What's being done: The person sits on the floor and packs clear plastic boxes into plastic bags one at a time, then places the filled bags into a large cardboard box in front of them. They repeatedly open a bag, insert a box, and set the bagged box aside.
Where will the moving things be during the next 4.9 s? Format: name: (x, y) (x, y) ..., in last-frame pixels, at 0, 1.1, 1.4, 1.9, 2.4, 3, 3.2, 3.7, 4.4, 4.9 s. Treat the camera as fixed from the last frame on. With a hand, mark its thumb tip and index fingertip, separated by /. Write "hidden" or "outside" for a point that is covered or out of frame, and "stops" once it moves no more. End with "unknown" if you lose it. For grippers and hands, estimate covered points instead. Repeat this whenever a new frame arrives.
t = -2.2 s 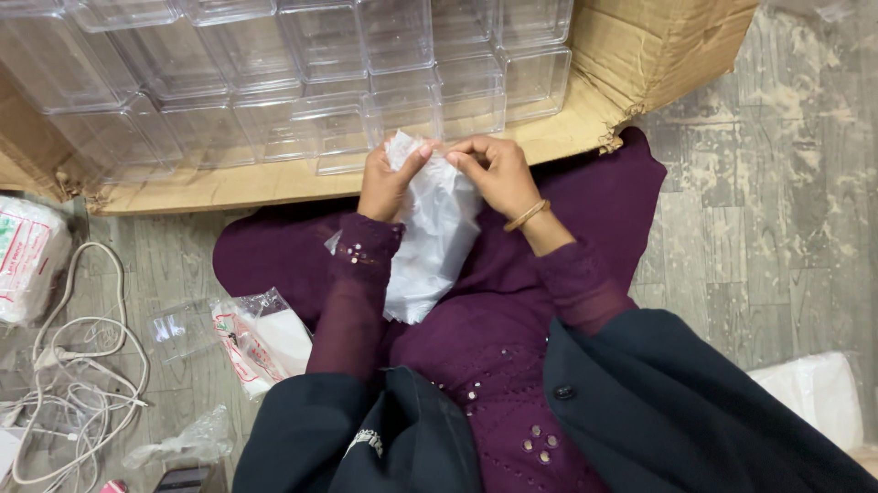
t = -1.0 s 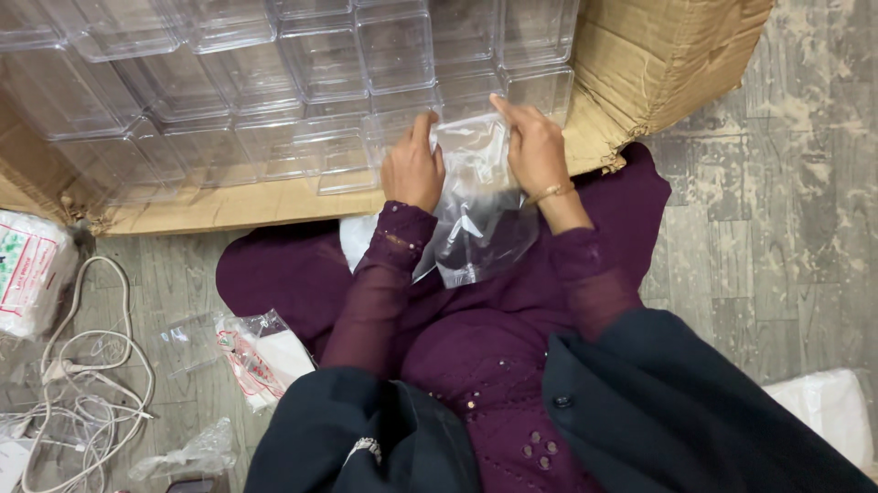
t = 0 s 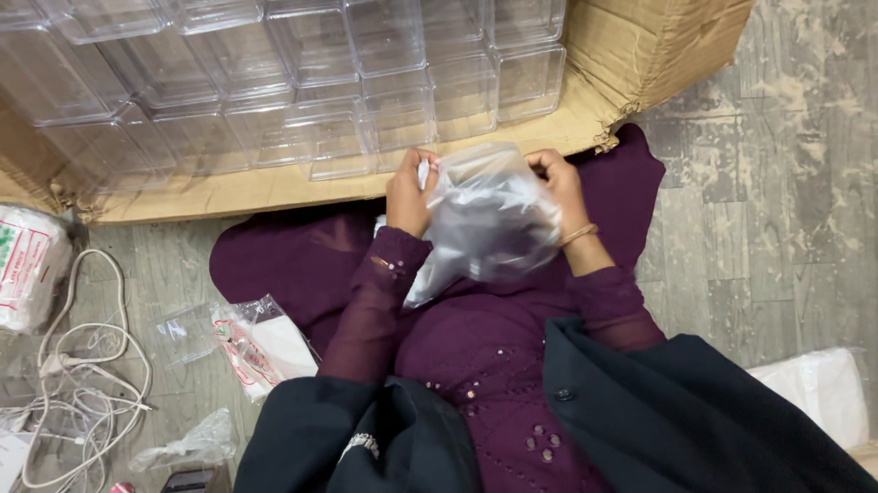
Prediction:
bunch of translucent plastic bags: (432, 267) (482, 227) (472, 226) (474, 229) (444, 226) (424, 216) (440, 225) (446, 263) (460, 209) (464, 206)
clear plastic bag: (491, 212) (664, 185) (733, 48) hidden hidden hidden hidden hidden hidden hidden
clear plastic bag: hidden hidden hidden hidden (462, 219) (436, 180) (472, 213) (491, 257) (687, 117) hidden
left hand: (433, 166)/(432, 162) (477, 133)/(480, 129) (473, 146)/(478, 139) (476, 158)/(479, 149) (398, 138)/(406, 150) (383, 138)/(385, 119) (414, 160)/(421, 154) (489, 127)/(490, 123) (461, 142)/(467, 123) (464, 141)/(473, 133)
right hand: (522, 170)/(522, 164) (712, 185)/(712, 189) (726, 84)/(740, 67) (502, 162)/(503, 155) (525, 143)/(516, 164) (480, 128)/(462, 103) (499, 152)/(494, 144) (508, 176)/(480, 193) (741, 130)/(725, 124) (495, 165)/(498, 151)

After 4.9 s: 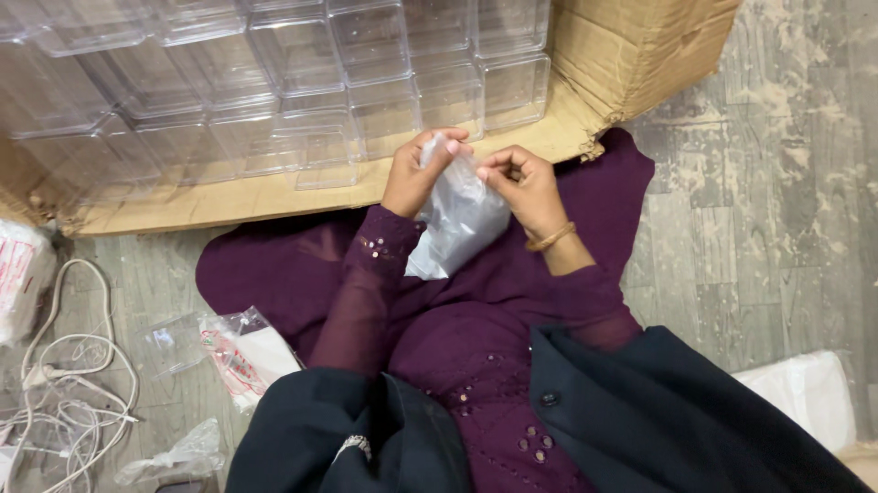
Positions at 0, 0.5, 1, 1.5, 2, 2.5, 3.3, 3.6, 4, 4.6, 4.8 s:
bunch of translucent plastic bags: (456, 212) (451, 219) (390, 239) (378, 218) (423, 247) (409, 241) (416, 239) (413, 241) (422, 246) (435, 269) (448, 280)
clear plastic bag: hidden hidden (400, 208) (378, 197) (427, 226) (426, 216) (421, 205) (425, 210) (431, 225) (469, 255) (483, 267)
left hand: (454, 148)/(463, 139) (436, 153)/(438, 152) (351, 162)/(351, 171) (321, 153)/(310, 138) (370, 173)/(359, 154) (371, 168)/(364, 171) (372, 170)/(378, 155) (373, 181)/(368, 144) (392, 192)/(383, 175) (464, 144)/(455, 138) (488, 157)/(477, 150)
right hand: (486, 171)/(488, 157) (478, 147)/(470, 139) (460, 139)/(452, 150) (408, 132)/(390, 113) (453, 152)/(438, 131) (457, 150)/(446, 132) (460, 155)/(449, 119) (450, 158)/(445, 121) (463, 159)/(463, 153) (512, 188)/(458, 193) (507, 206)/(484, 218)

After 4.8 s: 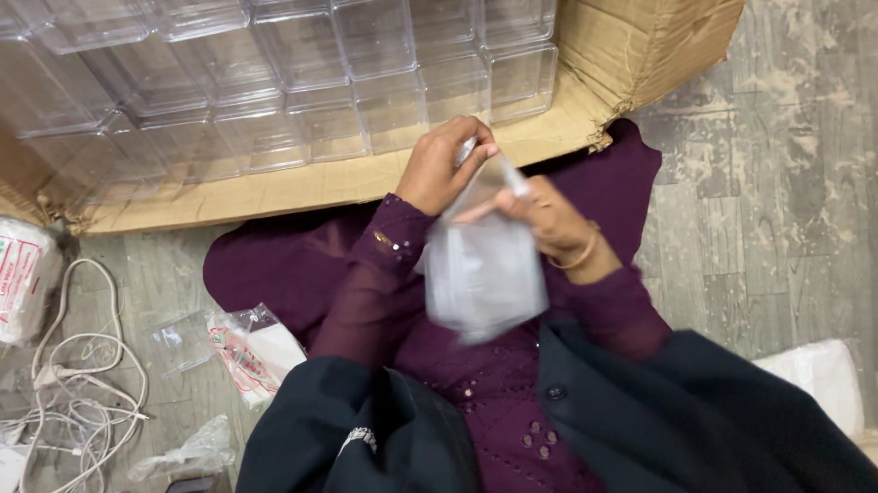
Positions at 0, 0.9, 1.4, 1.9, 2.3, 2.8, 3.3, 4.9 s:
bunch of translucent plastic bags: (453, 274) (385, 211) (264, 147) (270, 186) (330, 263) (275, 259) (269, 250) (272, 194)
clear plastic box: hidden hidden (214, 13) (171, 43) (298, 157) (289, 153) stops
clear plastic box: hidden hidden outside (266, 23) (364, 142) (353, 142) stops
clear plastic box: hidden hidden hidden (79, 94) (79, 94) (79, 94) (79, 94) (134, 76)
left hand: (491, 149)/(481, 143) (321, 141)/(318, 131) (147, 58)/(83, 50) (185, 100)/(137, 82) (288, 189)/(261, 176) (199, 194)/(168, 188) (222, 180)/(188, 173) (173, 107)/(139, 112)
right hand: (511, 199)/(487, 211) (763, 58)/(744, 48) outside (343, 67)/(343, 9) (404, 170)/(410, 134) (397, 87)/(398, 40) (307, 23)/outside unknown

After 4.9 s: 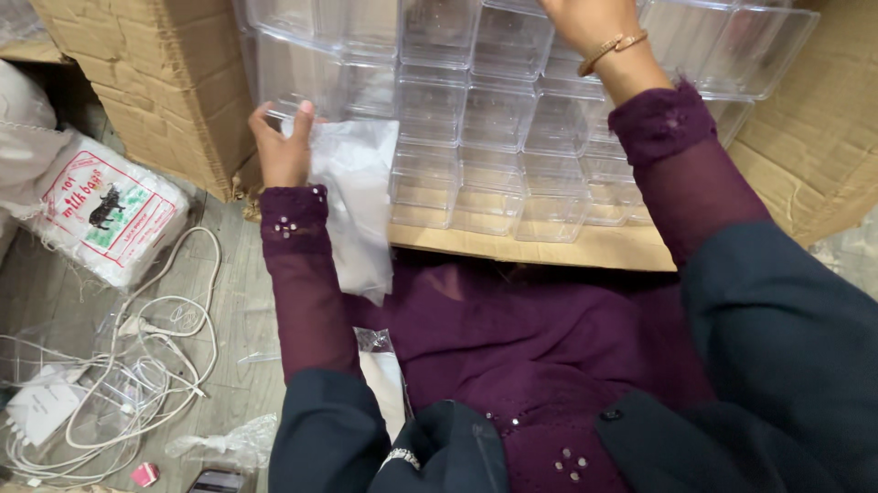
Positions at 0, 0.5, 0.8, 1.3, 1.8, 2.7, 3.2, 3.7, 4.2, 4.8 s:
bunch of translucent plastic bags: (357, 205) (371, 204) (356, 207) (381, 238) (472, 311) (420, 220) (475, 259) (472, 316) (486, 321) (484, 323)
clear plastic box: (299, 79) (343, 83) (334, 96) (405, 125) (545, 230) hidden hidden hidden hidden hidden
clear plastic box: hidden (448, 9) (454, 25) (633, 131) (680, 203) (701, 207) stops
clear plastic box with lid: hidden hidden hidden (492, 123) (492, 123) (476, 128) (539, 153) (530, 209) (540, 231) (544, 230)
left hand: (305, 109)/(272, 104) (342, 117)/(295, 93) (330, 124)/(285, 87) (381, 151)/(345, 97) (511, 240)/(498, 184) (460, 145)/(431, 97) (512, 192)/(491, 133) (480, 209)/(481, 176) (501, 198)/(521, 196) (511, 219)/(519, 200)

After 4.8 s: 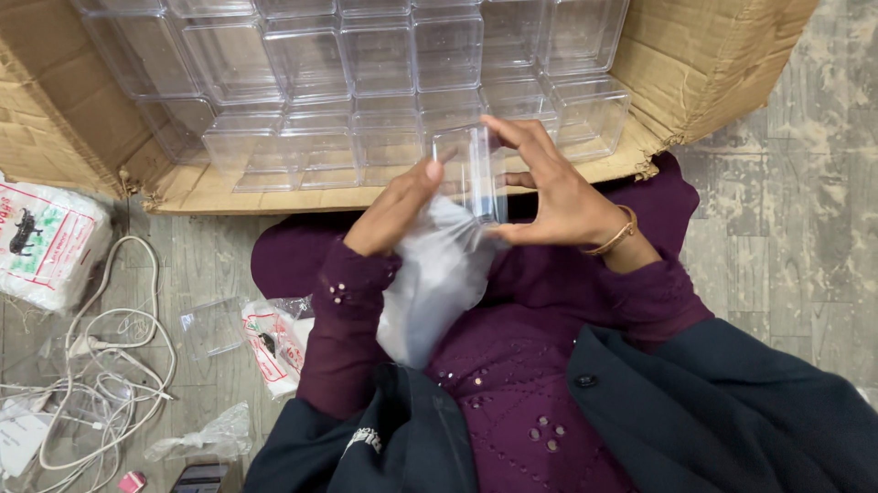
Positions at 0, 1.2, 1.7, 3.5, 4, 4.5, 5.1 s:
bunch of translucent plastic bags: (436, 281) (460, 278) (439, 266) (362, 62) (246, 251) (317, 259) (265, 139)
clear plastic box with lid: (466, 175) (477, 186) (608, 143) (615, 151) stops
clear plastic box: hidden hidden hidden hidden (590, 39) (531, 166) (540, 177)
clear plastic box: hidden hidden hidden hidden (272, 165) (394, 177) (400, 184)
left hand: (437, 171)/(452, 153) (498, 247)/(501, 170) (468, 203)/(462, 149) outside (249, 173)/(232, 117) (379, 193)/(351, 141) (377, 78)/(376, 41)
right hand: (491, 236)/(483, 120) (498, 247)/(490, 131) (569, 152)/(648, 111) (567, 88)/(581, 29) (604, 61)/(628, 10) (493, 158)/(489, 121) (479, 76)/(500, 20)

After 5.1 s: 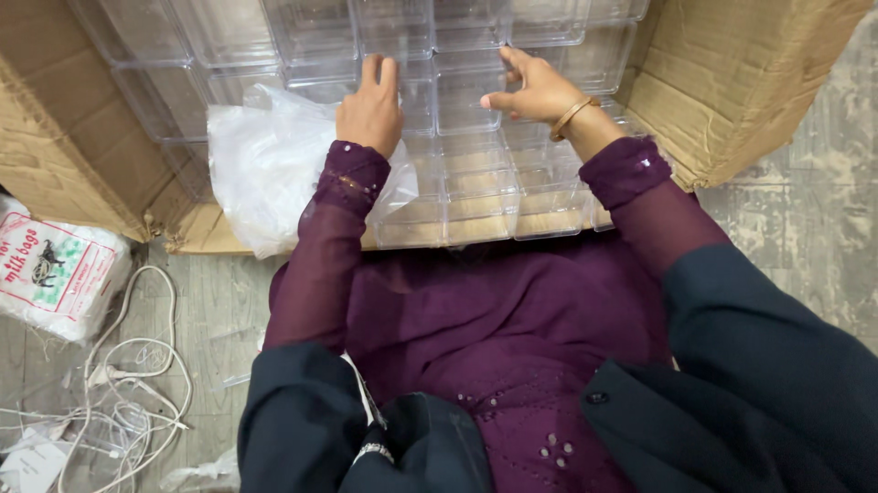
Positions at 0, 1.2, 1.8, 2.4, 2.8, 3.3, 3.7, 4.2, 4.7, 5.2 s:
bunch of translucent plastic bags: (281, 164) (332, 359) (254, 471) (243, 392) (324, 361) (408, 374) (416, 372) (416, 376) (395, 399) (259, 451)
clear plastic lid: hidden (310, 281) (211, 417) (211, 417) (211, 417) (211, 417) (211, 417) (211, 417) (211, 417) (223, 394)
clear plastic lid: hidden (364, 186) (382, 327) (406, 300) (399, 292) (440, 266) (435, 289) (443, 294) (407, 298) hidden
clear plastic box: (236, 359) (236, 359) (236, 359) (235, 355) (297, 353) (405, 341) (401, 332) (407, 335) (358, 359) (253, 233)
crumpled clear plastic wrapper: (206, 474) (206, 474) (110, 454) (143, 486) outside outside outside outside outside hidden
left hand: (390, 105)/(390, 69) (279, 287)/(273, 273) (190, 454)/(172, 460) (232, 336)/(216, 340) (285, 313)/(273, 297) (394, 307)/(399, 266) (382, 294)/(417, 259) (385, 298)/(422, 263) (337, 325)/(365, 273) (227, 420)/(190, 417)
right hand: (489, 102)/(509, 47) (372, 230)/(347, 158) (417, 342)/(356, 339) (416, 347)/(378, 281) (412, 347)/(388, 245) (445, 318)/(443, 207) (446, 347)/(422, 238) (451, 351)/(418, 249) (411, 346)/(374, 247) (272, 242)/(243, 196)

